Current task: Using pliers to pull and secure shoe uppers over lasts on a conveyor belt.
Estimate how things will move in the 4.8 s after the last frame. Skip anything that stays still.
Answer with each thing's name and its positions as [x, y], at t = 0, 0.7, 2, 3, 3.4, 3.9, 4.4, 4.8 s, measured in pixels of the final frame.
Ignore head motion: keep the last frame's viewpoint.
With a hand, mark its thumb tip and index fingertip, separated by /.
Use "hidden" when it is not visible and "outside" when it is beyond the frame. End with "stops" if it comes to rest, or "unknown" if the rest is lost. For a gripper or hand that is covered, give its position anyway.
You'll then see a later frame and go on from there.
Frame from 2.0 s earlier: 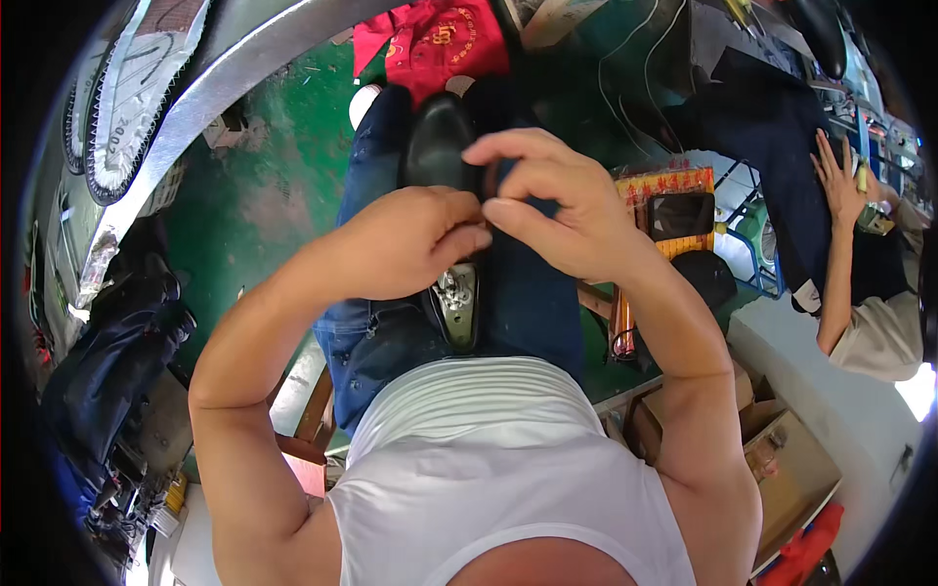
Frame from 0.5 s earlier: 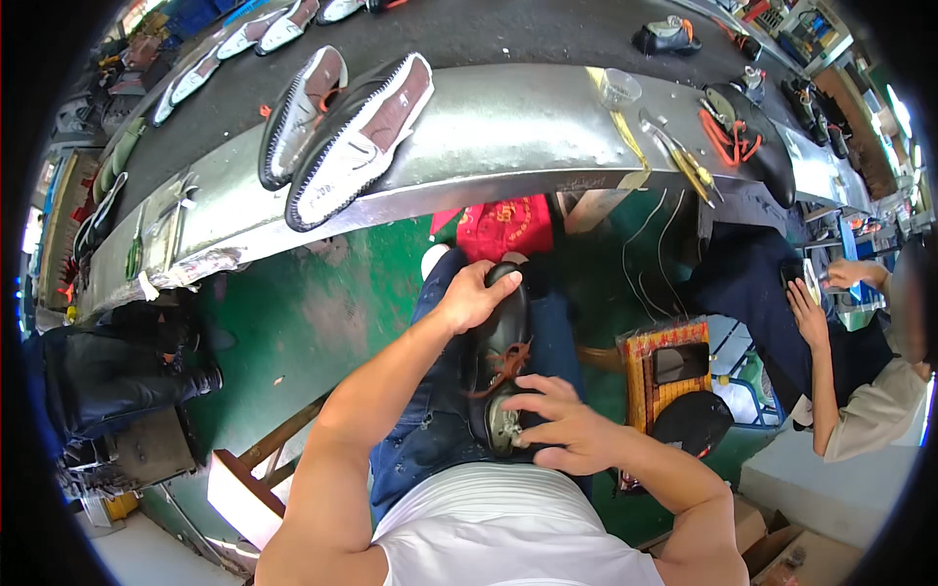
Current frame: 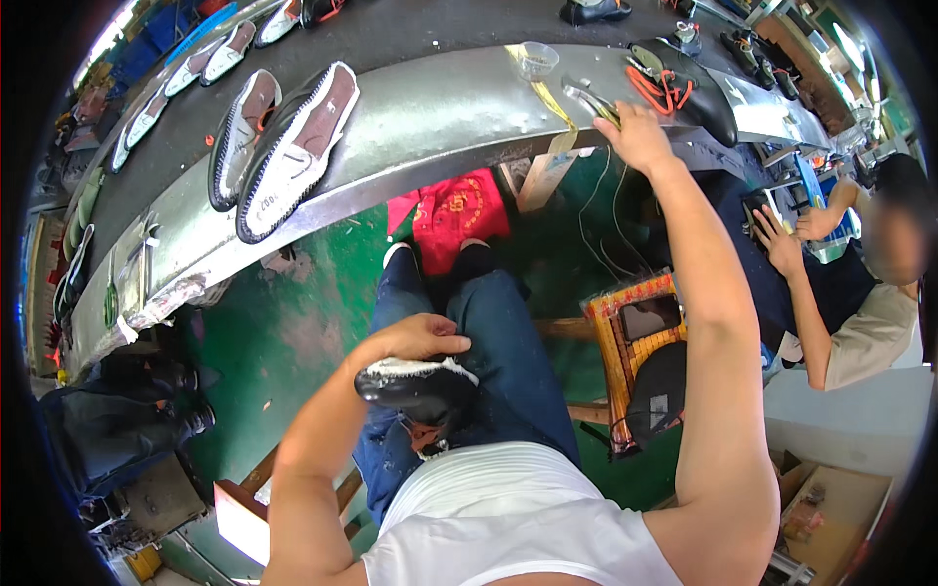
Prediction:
black lasted shoe with brown laces: [418, 390] [390, 453] [447, 355] [431, 349] [436, 351] [438, 350] [439, 359] [443, 359]
metal lasting pliers with brass-colored handles: [595, 103] [478, 380] [514, 362] [468, 314] [472, 319] [473, 315] [471, 336] [496, 370]
left hand: [468, 351]/[458, 336] [385, 416]/[379, 409] [444, 332]/[427, 268] [412, 299]/[409, 271] [412, 294]/[412, 270] [411, 296]/[411, 271] [413, 308]/[415, 280] [427, 309]/[423, 281]
right hand: [603, 118]/[623, 103] [467, 399]/[466, 401] [521, 398]/[511, 383] [471, 339]/[480, 342] [477, 343]/[477, 347] [476, 335]/[489, 343] [483, 368]/[490, 356] [507, 399]/[507, 388]

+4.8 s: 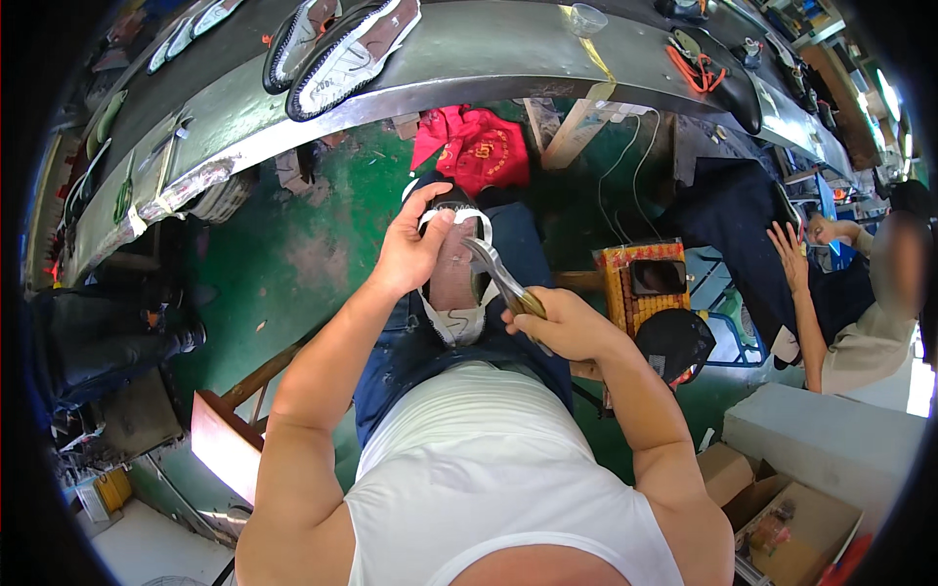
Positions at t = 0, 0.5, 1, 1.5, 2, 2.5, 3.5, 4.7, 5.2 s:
black lasted shoe with brown laces: [456, 267] [486, 265] [479, 256] [489, 260] [484, 251] [480, 252] [490, 239] [483, 284] [486, 285]
metal lasting pliers with brass-colored handles: [507, 286] [547, 265] [520, 290] [504, 276] [512, 255] [531, 248] [550, 275] [535, 305] [515, 296]
left hand: [449, 214]/[449, 188] [468, 262]/[467, 242] [459, 295]/[461, 243] [452, 259]/[463, 247] [449, 241]/[451, 234] [470, 262]/[470, 222] [446, 306]/[447, 236] [461, 298]/[452, 267] [464, 292]/[461, 278]
right hand: [515, 314]/[515, 305] [541, 288]/[535, 285] [535, 313]/[527, 276] [527, 299]/[533, 285] [525, 277]/[525, 256] [537, 271]/[545, 281] [555, 282]/[537, 291] [544, 331]/[541, 327] [536, 326]/[543, 322]

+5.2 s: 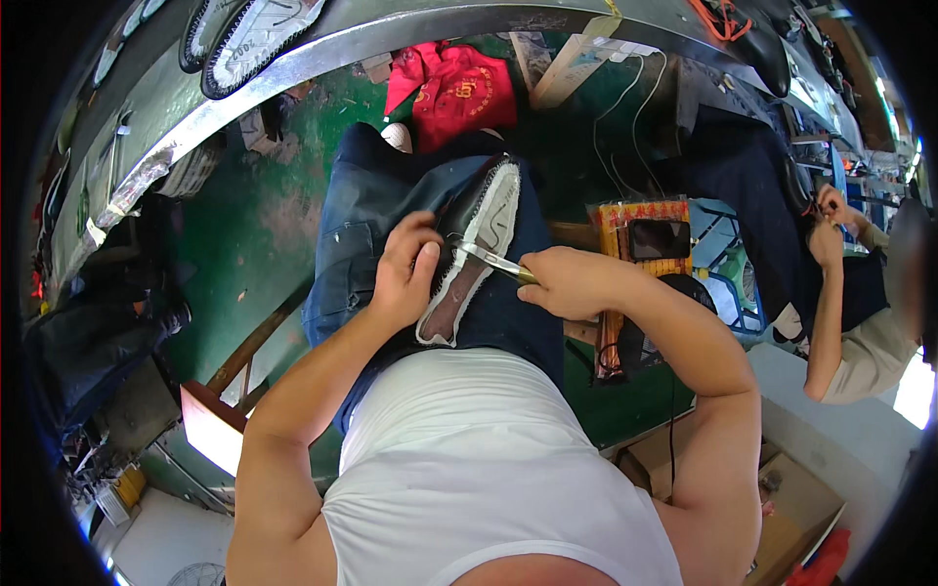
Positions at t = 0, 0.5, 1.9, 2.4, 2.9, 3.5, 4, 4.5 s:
black lasted shoe with brown laces: [469, 249] [473, 241] [479, 251] [478, 246] [470, 253] [473, 246] [465, 214] [412, 110]
metal lasting pliers with brass-colored handles: [501, 264] [512, 267] [506, 208] [503, 217] [520, 269] [481, 306] [536, 262] [512, 292]
left hand: [443, 257]/[441, 241] [462, 260]/[446, 205] [463, 256]/[487, 217] [467, 255]/[439, 201] [451, 328]/[422, 245] [448, 318]/[422, 243] [469, 263]/[430, 180] [350, 86]/[423, 92]
right hand: [525, 300]/[533, 294] [539, 277]/[533, 248] [522, 222]/[530, 244] [514, 246]/[525, 252] [520, 289]/[538, 297] [487, 327]/[505, 322] [548, 268]/[523, 290] [521, 303]/[527, 262]

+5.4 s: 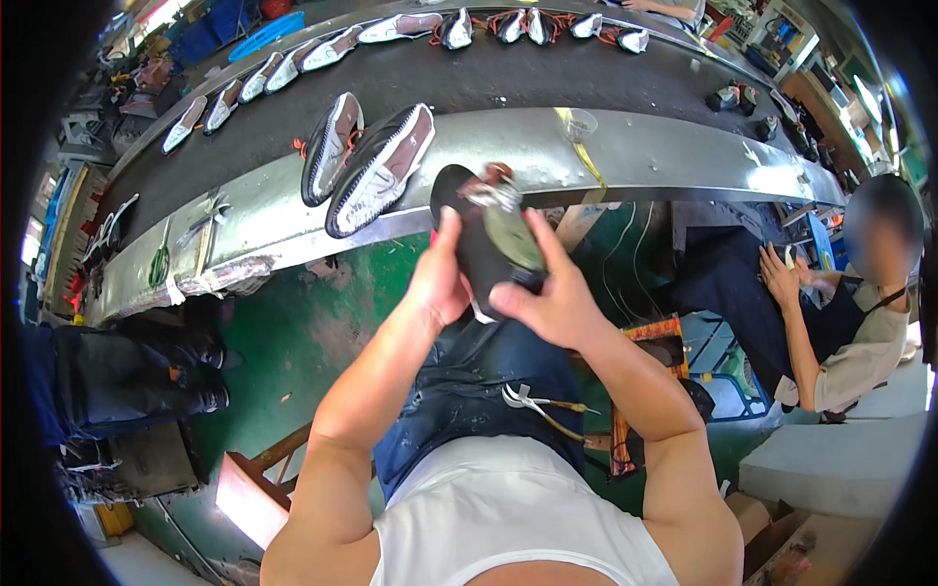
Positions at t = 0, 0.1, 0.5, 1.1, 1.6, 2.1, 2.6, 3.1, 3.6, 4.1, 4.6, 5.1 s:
black lasted shoe with brown laces: [488, 237] [498, 232] [588, 101] [617, 79] [610, 75] [636, 92] [633, 85] [633, 85] [633, 85] [633, 85] hidden hidden
black lasted shoe with orange laces: [381, 170] [381, 170] [381, 170] [381, 170] [381, 170] [381, 170] [381, 170] [381, 170] [382, 162] [539, 331] [479, 351] [476, 355]
black lasted shoe with white and brown underside: [457, 28] [457, 28] [457, 28] [463, 23] [417, 40] [439, 38] [281, 134] [243, 187] [248, 199] stops
black lasted shoe with white and brown underside: [399, 28] [399, 28] [399, 28] [399, 28] [399, 28] [405, 26] [249, 130] [215, 197] stops
left hand: [450, 209]/[496, 216] [476, 233]/[494, 250] [304, 174]/[295, 159] [468, 36]/[445, 50] [387, 49]/[362, 42] [425, 43]/[397, 53] [248, 144]/[233, 174] [290, 196]/[268, 171] [386, 183]/[347, 186] [463, 377]/[478, 313] [470, 300]/[479, 306] [459, 309]/[453, 320]
right hand: [496, 296]/[521, 219] [533, 260]/[541, 212] [646, 100]/[621, 101] [610, 99]/[641, 90] [614, 104]/[641, 92] [644, 110]/[665, 105] [646, 142]/[659, 124] [552, 430]/[556, 404] [549, 409]/[551, 390] [636, 280]/[579, 298] [501, 389]/[499, 382] [519, 334]/[510, 345]

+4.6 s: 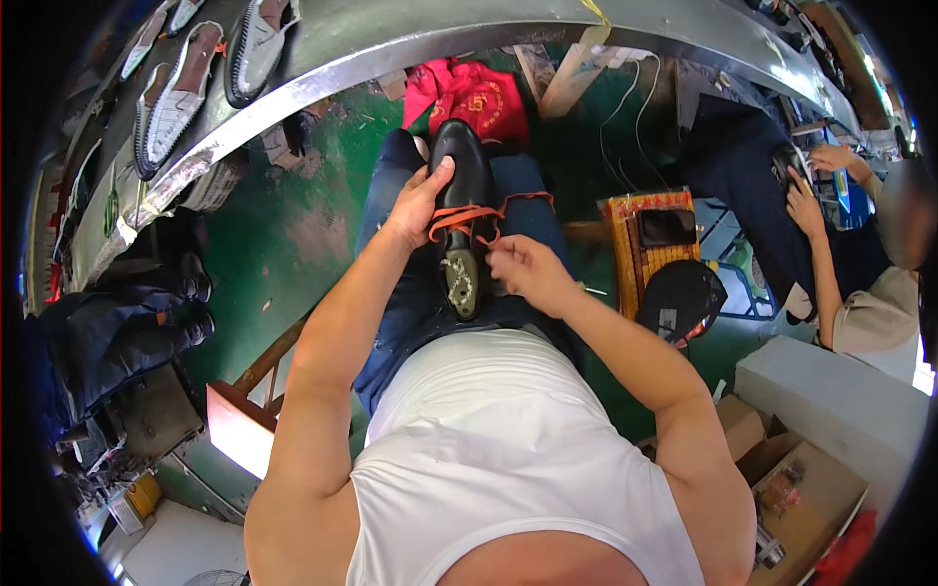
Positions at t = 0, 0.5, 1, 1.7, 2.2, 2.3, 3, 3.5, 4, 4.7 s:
metal lasting pliers with brass-colored handles: [532, 280] [532, 280] [532, 280] [532, 280] [532, 280] [532, 280] [532, 280] [532, 280] [542, 298] [547, 250]
black lasted shoe with orange laces: [462, 217] [458, 223] [455, 235] [460, 211] [460, 211] [460, 211] [460, 211] [460, 211] [475, 221] [441, 222]
left hand: [447, 155]/[459, 165] [435, 169]/[430, 183] [456, 179]/[463, 191] [422, 214]/[420, 213] [419, 201]/[421, 204] [393, 213]/[390, 232] [457, 200]/[468, 187] [414, 210]/[419, 205] [476, 139]/[467, 140] [469, 167]/[456, 160]
right hand: [489, 261]/[487, 253] [508, 192]/[498, 206] [414, 148]/[408, 157] [483, 176]/[478, 181] [510, 180]/[503, 184] [530, 217]/[529, 226] [459, 207]/[476, 221] [512, 201]/[514, 194] [558, 314]/[556, 276] [557, 254]/[551, 248]

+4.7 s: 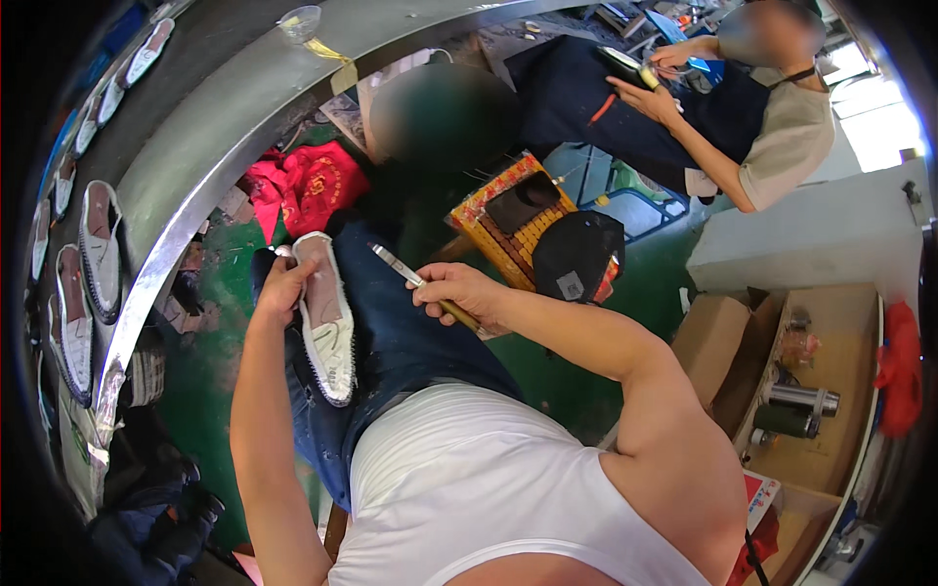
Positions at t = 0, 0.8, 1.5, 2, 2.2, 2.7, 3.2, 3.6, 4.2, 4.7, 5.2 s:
metal lasting pliers with brass-colored handles: [425, 289] [365, 307] [329, 255] [302, 236] [357, 268] [348, 311] [349, 304] [334, 306] [351, 287] [339, 282] [345, 299]
left hand: [317, 258]/[308, 255] [302, 322]/[270, 248] [300, 330]/[285, 243] [305, 282]/[288, 243] [288, 275]/[278, 247] [313, 304]/[276, 251] [323, 317]/[286, 250] [325, 313]/[282, 241] [301, 288]/[270, 250] [291, 285]/[280, 256] [294, 294]/[282, 261]
right hand: [418, 296]/[413, 292] [394, 341]/[378, 330] [353, 319]/[357, 265] [332, 265]/[329, 237] [379, 301]/[376, 296] [374, 297]/[355, 315] [364, 316]/[359, 321] [348, 285]/[331, 302] [379, 313]/[365, 308] [357, 302]/[375, 301] [378, 317]/[385, 304]

